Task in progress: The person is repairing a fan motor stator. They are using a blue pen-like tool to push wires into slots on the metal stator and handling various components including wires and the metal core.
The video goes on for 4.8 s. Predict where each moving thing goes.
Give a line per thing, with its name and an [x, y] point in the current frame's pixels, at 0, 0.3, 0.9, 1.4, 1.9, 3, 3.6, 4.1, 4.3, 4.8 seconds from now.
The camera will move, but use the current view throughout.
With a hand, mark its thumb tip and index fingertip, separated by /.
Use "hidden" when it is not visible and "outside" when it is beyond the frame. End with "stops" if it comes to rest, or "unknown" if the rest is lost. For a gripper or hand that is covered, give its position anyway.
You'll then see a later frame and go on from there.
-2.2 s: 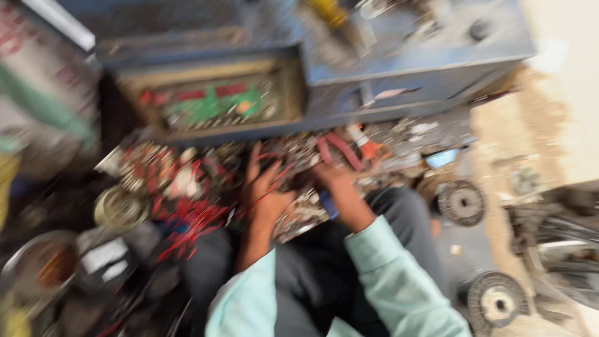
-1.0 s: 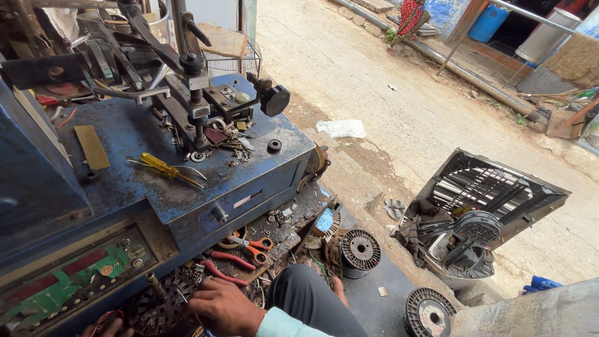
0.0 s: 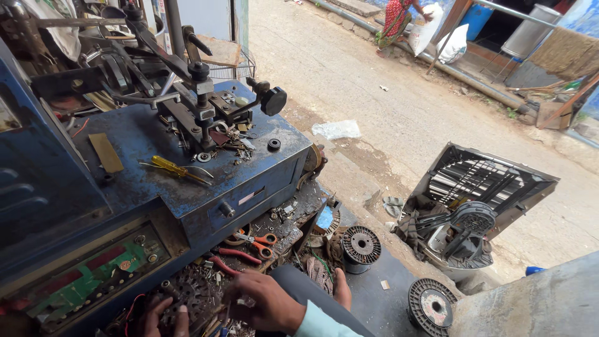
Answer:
round slotted metal stator core: [183, 301] [189, 296] [197, 296] [205, 296] [191, 305] [200, 313] [202, 304] [202, 306] [202, 308] [204, 303]
blue-handled screwdriver: hidden hidden hidden [266, 306] [255, 264] [241, 275] [233, 286] [235, 309] [241, 292] [252, 297]
left hand: [184, 309]/[169, 302] [207, 305]/[175, 298] unknown
right hand: [230, 317]/[228, 304] outside/[232, 332] [258, 326]/[247, 315] [249, 291]/[246, 279] [235, 286]/[229, 284] [224, 302]/[226, 301] [224, 303]/[221, 297] [227, 312]/[218, 307] [223, 309]/[222, 304] [228, 310]/[227, 304]

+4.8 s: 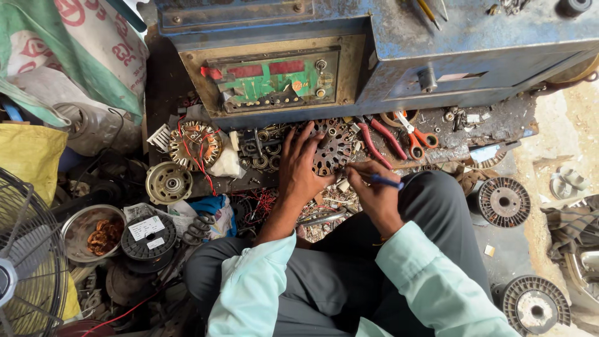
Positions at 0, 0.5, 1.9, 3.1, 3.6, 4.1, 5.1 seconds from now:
blue-handled screwdriver: [376, 179] [393, 162] [378, 152] [358, 166] [329, 187] [399, 156] [387, 154]
left hand: [336, 174]/[319, 135] [335, 177]/[319, 137] [338, 177]/[320, 136] [343, 170]/[319, 139] [323, 165]/[314, 139] [343, 173]/[318, 141] [343, 173]/[318, 142]
right hand: [348, 172]/[349, 165] [358, 158]/[358, 151] [349, 163]/[350, 161] [353, 173]/[351, 161] [339, 183]/[337, 171] [365, 163]/[365, 155] [354, 161]/[356, 155]

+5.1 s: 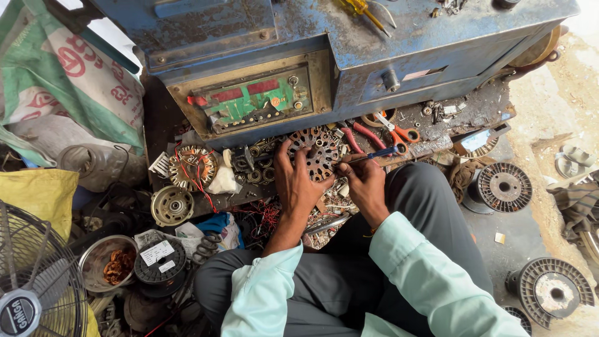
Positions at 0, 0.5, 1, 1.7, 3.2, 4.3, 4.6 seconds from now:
round slotted metal stator core: [314, 154] [314, 156] [312, 155] [313, 155] [320, 148] [299, 139] [305, 125]
blue-handled screwdriver: [373, 155] [368, 153] [363, 169] [359, 173] [362, 143] [355, 116] outside
left hand: [333, 178]/[306, 151] [329, 179]/[304, 148] [331, 175]/[304, 148] [330, 174]/[306, 150] [327, 173]/[305, 144] [317, 163]/[295, 133] [319, 152]/[294, 121]
right hand: [343, 165]/[345, 160] [338, 166]/[341, 162] [342, 167]/[344, 162] [337, 169]/[338, 167] [341, 173]/[335, 158] [332, 141]/[332, 130] outside

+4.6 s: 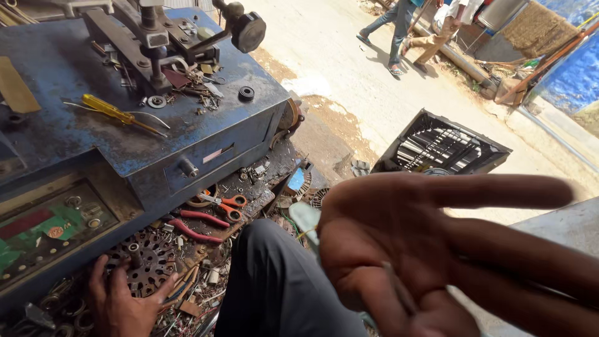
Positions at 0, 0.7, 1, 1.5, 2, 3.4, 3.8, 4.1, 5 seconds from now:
round slotted metal stator core: [143, 266] [160, 299] [164, 289] [164, 290] [166, 290] stops
blue-handled screwdriver: [401, 290] [230, 254] [214, 255] [213, 254] [214, 249] [212, 248] [211, 249] [212, 248] [191, 280]
left hand: [171, 283]/[128, 269] [189, 312]/[145, 302] [193, 299]/[149, 285] [193, 301]/[151, 287] [196, 304]/[154, 287] [196, 301]/[155, 284] stops
right hand: [350, 283]/[370, 296] [206, 277]/[202, 273] [196, 284]/[193, 278] [198, 282]/[196, 280] [199, 281]/[197, 277] [196, 278]/[197, 273] [196, 279]/[197, 275] [200, 276]/[197, 273] [194, 294]/[202, 285]

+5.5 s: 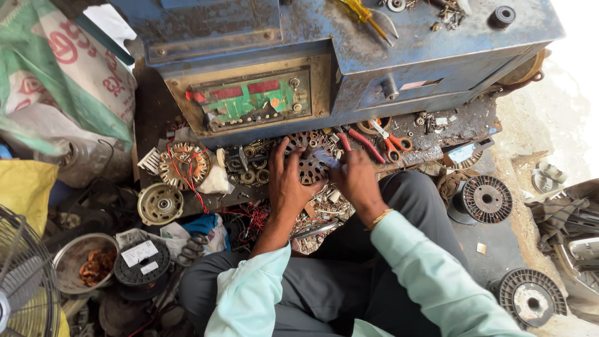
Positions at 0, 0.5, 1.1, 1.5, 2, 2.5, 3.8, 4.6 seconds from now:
blue-handled screwdriver: [328, 161] [327, 166] [318, 163] [339, 158] [338, 155] [331, 145] [348, 168] [355, 155]
right hand: [335, 168]/[344, 162] [327, 178]/[334, 173] [325, 173]/[335, 164] [337, 168]/[338, 155] [337, 168]/[340, 160] [329, 163]/[338, 159] [331, 177]/[332, 171] [333, 172]/[333, 169]

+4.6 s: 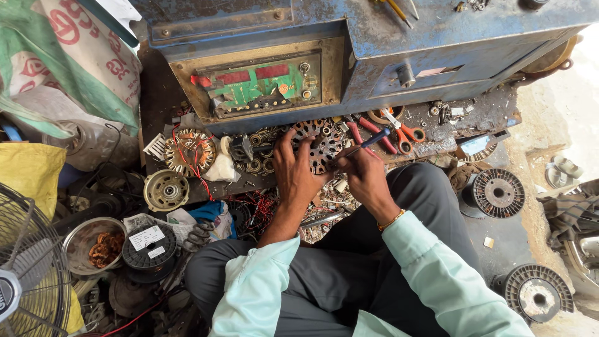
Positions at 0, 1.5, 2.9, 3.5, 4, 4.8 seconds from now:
round slotted metal stator core: [315, 147] [321, 153] [316, 167] [304, 165] [305, 155] [310, 160]
blue-handled screwdriver: [366, 144] [397, 136] [376, 142] [396, 146] hidden hidden
left hand: [336, 172]/[310, 138] [335, 169]/[316, 148] [317, 156]/[311, 142] [311, 162]/[305, 145] [313, 160]/[305, 145] [314, 166]/[307, 152]
right hand: [342, 161]/[342, 158] [366, 144]/[364, 140] [338, 149]/[339, 141] [359, 150]/[360, 146] [403, 181]/[403, 181] [417, 186]/[416, 185]

